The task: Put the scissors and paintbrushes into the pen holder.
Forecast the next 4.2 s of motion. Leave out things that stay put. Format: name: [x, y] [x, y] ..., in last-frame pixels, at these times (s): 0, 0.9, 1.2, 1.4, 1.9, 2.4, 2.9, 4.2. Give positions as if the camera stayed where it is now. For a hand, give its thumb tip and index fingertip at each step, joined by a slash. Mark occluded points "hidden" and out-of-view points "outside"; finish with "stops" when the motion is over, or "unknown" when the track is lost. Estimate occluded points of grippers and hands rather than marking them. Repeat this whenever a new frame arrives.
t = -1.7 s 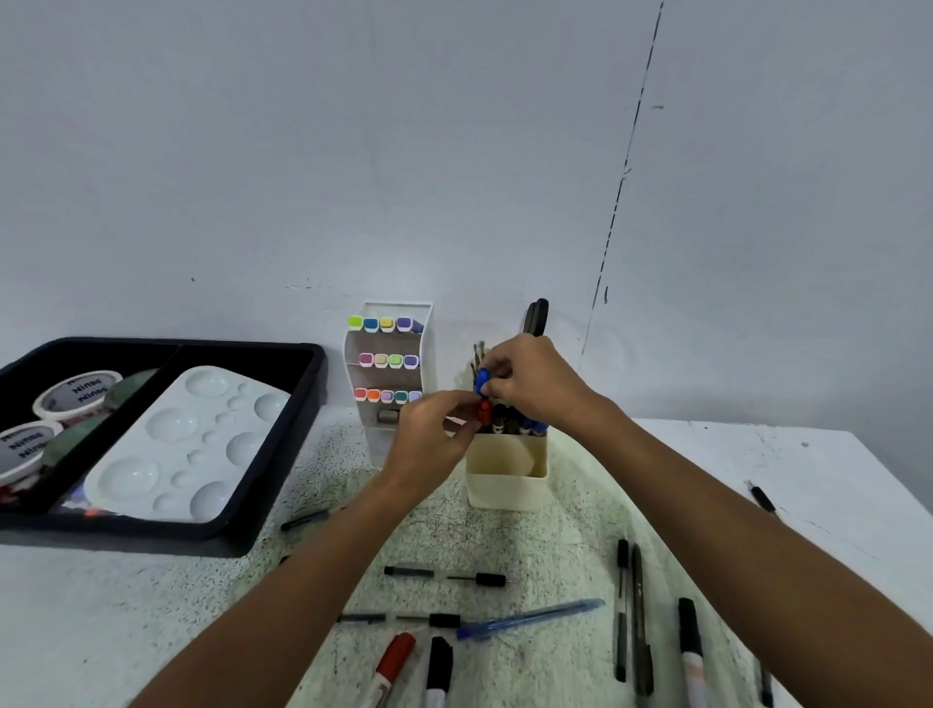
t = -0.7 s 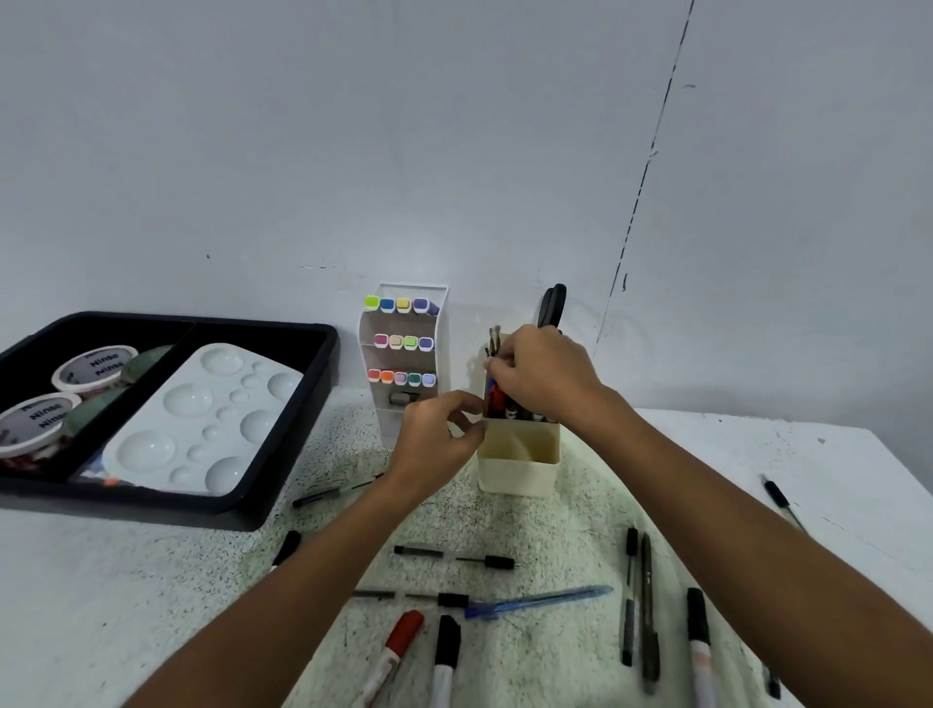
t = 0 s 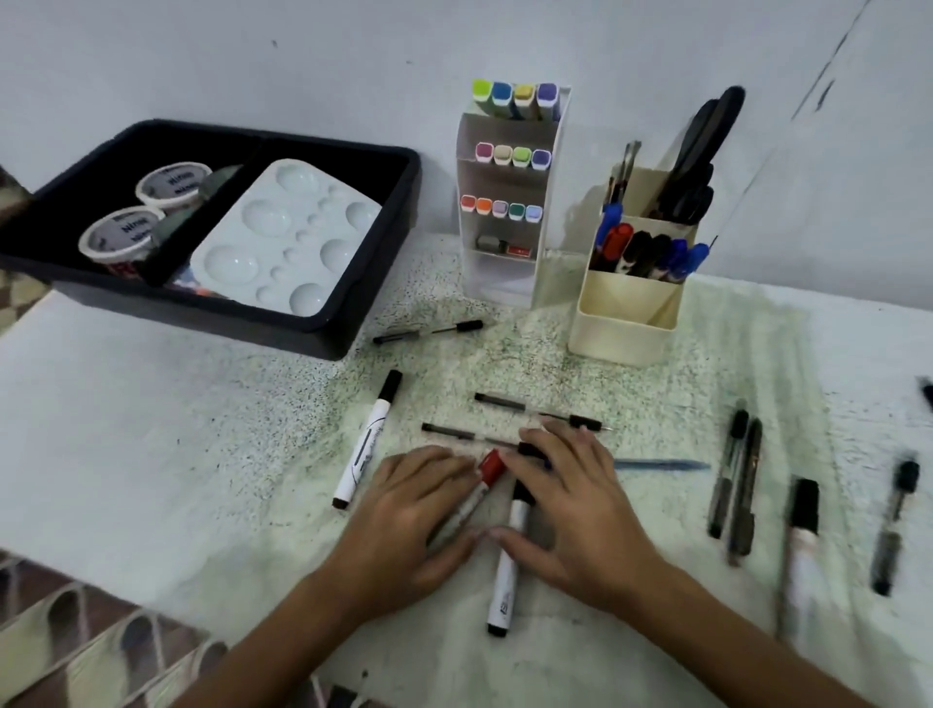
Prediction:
red-capped white marker: [466, 499] [531, 403] [704, 159] [731, 97] [646, 200] hidden hidden hidden
black-capped white marker: [512, 552] [613, 424] [816, 145] [797, 101] [677, 197] hidden hidden hidden
black-capped white marker: [367, 439] [367, 439] hidden hidden hidden hidden hidden [357, 457]
black-capped marker with pale barrel: [797, 562] [797, 562] [797, 562] [797, 562] [797, 562] [797, 562] [797, 562] [805, 631]
left hand: [482, 524]/[480, 475] [546, 351]/[558, 310] [715, 124]/[737, 39] [728, 86]/[742, 25] [639, 205]/[659, 178] [629, 206]/[645, 197] [613, 230]/[642, 197] [406, 409]/[387, 360]
right hand: [491, 521]/[503, 452] [598, 379]/[594, 336] [856, 90]/outside [829, 76]/outside [683, 202]/[666, 180] [672, 203]/[654, 214] [705, 219]/[644, 225] [794, 497]/[798, 484]

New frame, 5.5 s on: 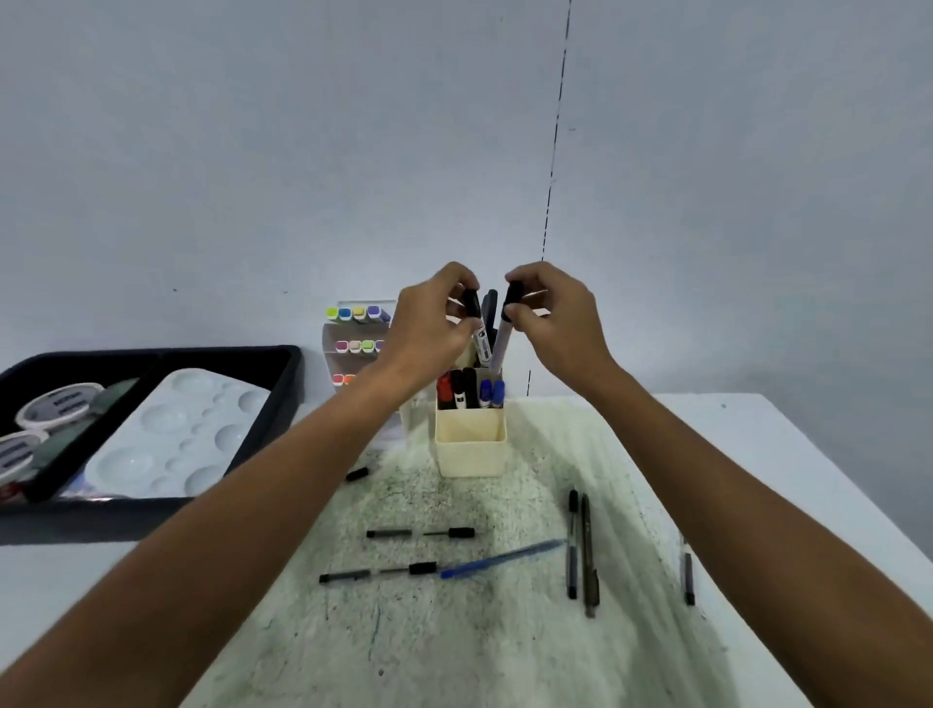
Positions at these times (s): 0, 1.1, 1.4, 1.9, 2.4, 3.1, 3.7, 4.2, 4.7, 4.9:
black ballpoint pen: [354, 476] [354, 476] [354, 476] [354, 476] [306, 491] [448, 539] hidden hidden hidden hidden
black ballpoint pen: [420, 533] [420, 533] [420, 533] [420, 533] [426, 529] [459, 545] hidden hidden [452, 541] [452, 541]
black ballpoint pen: [378, 572] [378, 572] [378, 572] [378, 572] [410, 571] [452, 562] [441, 579] [432, 594] stops
blue ballpoint pen: [503, 558] [503, 558] [503, 558] [503, 558] [503, 558] [488, 560] [480, 598] stops
black ballpoint pen: [571, 543] [571, 543] [571, 543] [571, 543] [571, 543] [526, 550] [516, 541] [508, 533] stops
dark grey pen: [589, 553] [589, 553] [589, 553] [589, 553] [589, 553] [528, 497] [498, 506] [496, 521] [489, 516] [488, 525]
black ballpoint pen: [688, 574] [688, 574] [688, 574] [688, 574] [688, 574] [580, 530] [509, 501] [518, 584] stops
black ballpoint pen: [704, 466] [704, 466] [704, 466] [704, 466] [704, 466] [615, 480] [527, 494] [545, 520] [562, 516] [555, 521]
left hand: [479, 322]/[476, 293] [475, 357]/[484, 357] [468, 354]/[484, 357] [442, 461]/[445, 444] [403, 504]/[386, 464] [465, 561]/[437, 514] [472, 602]/[465, 549] [513, 502]/[492, 490] [499, 514]/[496, 474] [509, 493]/[506, 469]
right hand: [513, 311]/[505, 283] [500, 359]/[493, 360] [516, 359]/[492, 361] [545, 435]/[535, 417] [544, 471]/[557, 444] [530, 506]/[540, 495] [493, 564]/[496, 518] [540, 485]/[537, 467] [535, 471]/[522, 450] [533, 478]/[525, 465]

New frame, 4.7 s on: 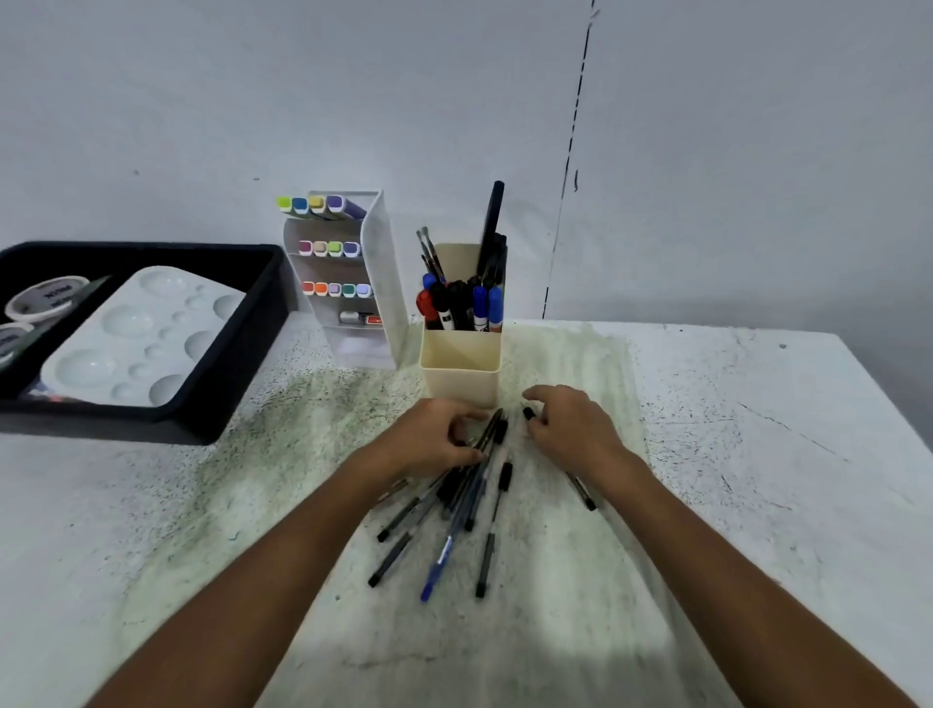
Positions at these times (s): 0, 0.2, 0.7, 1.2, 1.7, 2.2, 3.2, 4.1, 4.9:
black ballpoint pen: [483, 480] [483, 480] [483, 480] [483, 480] [483, 480] [483, 480] [485, 477] [499, 462] [445, 325]
dark grey pen: [475, 453] [473, 461] [479, 453] [447, 336] [473, 341] [479, 354] hidden hidden hidden
black ballpoint pen: [493, 530] [493, 530] [493, 530] [493, 530] [493, 530] [493, 530] [511, 532] [562, 471] [460, 336]
black ballpoint pen: [560, 458] [553, 461] [571, 459] [508, 342] [491, 342] [489, 357] hidden hidden hidden
left hand: [485, 452]/[488, 408] [498, 431]/[500, 404] [505, 439]/[510, 402] [457, 325]/[454, 263] [475, 356]/[479, 307] [477, 361]/[485, 337] [501, 458]/[500, 448] [525, 438]/[556, 362] [445, 333]/[450, 308]
right hand: [532, 409]/[522, 384] [529, 417]/[524, 401] [545, 419]/[537, 382] [535, 316]/[538, 277] [498, 352]/[492, 325] [493, 369]/[484, 347] [501, 469]/[519, 412] [558, 408]/[550, 382] [469, 338]/[457, 325]

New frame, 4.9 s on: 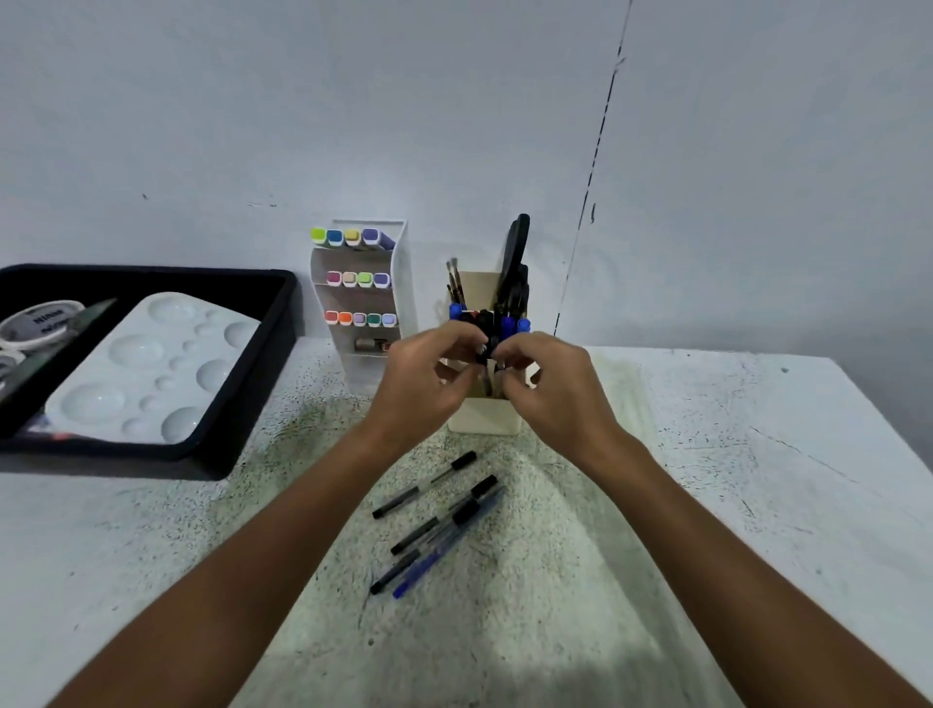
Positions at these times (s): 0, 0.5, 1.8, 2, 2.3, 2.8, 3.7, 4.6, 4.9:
black ballpoint pen: [424, 485] [424, 485] [431, 434] [426, 381] [430, 363] hidden hidden hidden hidden
black ballpoint pen: [443, 515] [443, 515] [474, 477] [473, 404] [481, 371] hidden hidden hidden hidden
black ballpoint pen: [485, 359] [493, 388] hidden hidden hidden hidden hidden hidden hidden
black ballpoint pen: [499, 369] [508, 388] hidden hidden hidden hidden hidden hidden hidden
left hand: [476, 364]/[482, 340] [485, 393]/[494, 375] [434, 407]/[440, 362] [430, 372]/[434, 335] [434, 361]/[431, 327] [464, 394]/[470, 372] [450, 415]/[452, 400] [471, 402]/[473, 367] [479, 397]/[483, 364]
right hand: [503, 370]/[490, 357] [501, 390]/[498, 378] [502, 445]/[499, 438] [511, 381]/[515, 366] [495, 360]/[496, 350] [473, 393]/[475, 384] [501, 408]/[495, 401] [511, 401]/[510, 364] [504, 399]/[506, 379]

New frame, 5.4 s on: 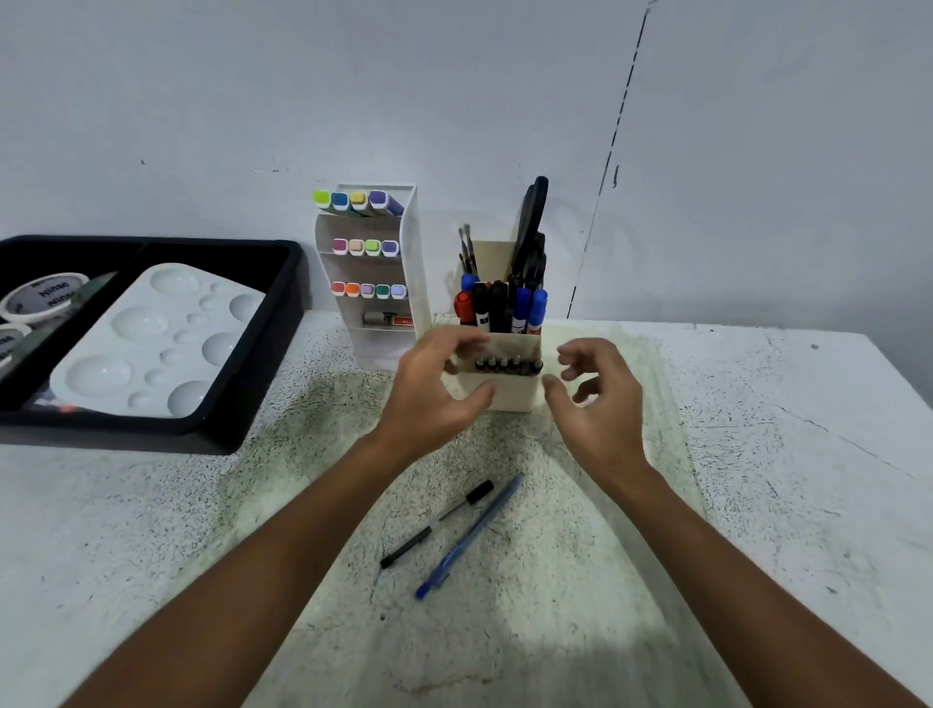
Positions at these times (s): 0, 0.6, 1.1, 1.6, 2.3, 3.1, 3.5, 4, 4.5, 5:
black ballpoint pen: [436, 524] [471, 494] [430, 421] [446, 327] [449, 354] hidden hidden hidden hidden hidden
blue ballpoint pen: [468, 537] [465, 519] [520, 469] [486, 303] [460, 354] [468, 362] [473, 366] hidden hidden hidden
left hand: [490, 382]/[489, 340] [490, 495]/[491, 480] [439, 388]/[448, 359] [442, 320]/[440, 295] [450, 358]/[455, 342] [458, 371]/[463, 356] [457, 374]/[462, 345] [482, 391]/[462, 338] [432, 350]/[336, 309] [441, 351]/[367, 316]
right hand: [544, 377]/[557, 349] [520, 502]/[519, 493] [526, 423]/[520, 403] [498, 290]/[500, 276] [464, 349]/[459, 346] [467, 366]/[465, 352] [571, 339]/[545, 314] [494, 403]/[523, 331] [476, 392]/[526, 319] [479, 390]/[531, 324]

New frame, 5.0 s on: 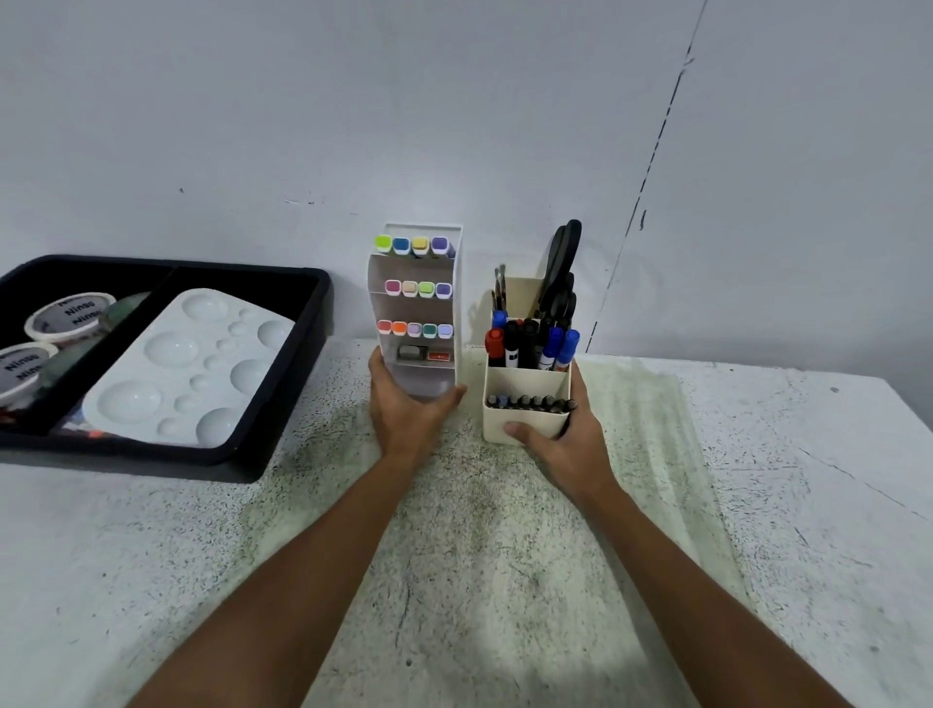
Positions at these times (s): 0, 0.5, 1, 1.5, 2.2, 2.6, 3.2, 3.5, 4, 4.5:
white rack of coloured markers: [417, 312] [430, 314] [432, 315] [440, 322] stops
black tray with palette and tape rolls: [153, 366] [153, 366] [153, 366] [153, 366] [68, 386] [99, 374] [126, 380] [159, 386] [178, 392] [185, 379]
left hand: [467, 384]/[393, 346] [481, 386]/[398, 352] [487, 385]/[402, 350] [457, 459]/[396, 401] outside outside outside outside outside outside
right hand: [505, 424]/[556, 359] [505, 425]/[555, 363] [504, 425]/[556, 360] [526, 465]/[583, 402] [125, 448]/[220, 365] [115, 452]/[260, 357] [151, 469]/[298, 370] [185, 482]/[331, 380] [204, 488]/[347, 384] [219, 464]/[354, 372]

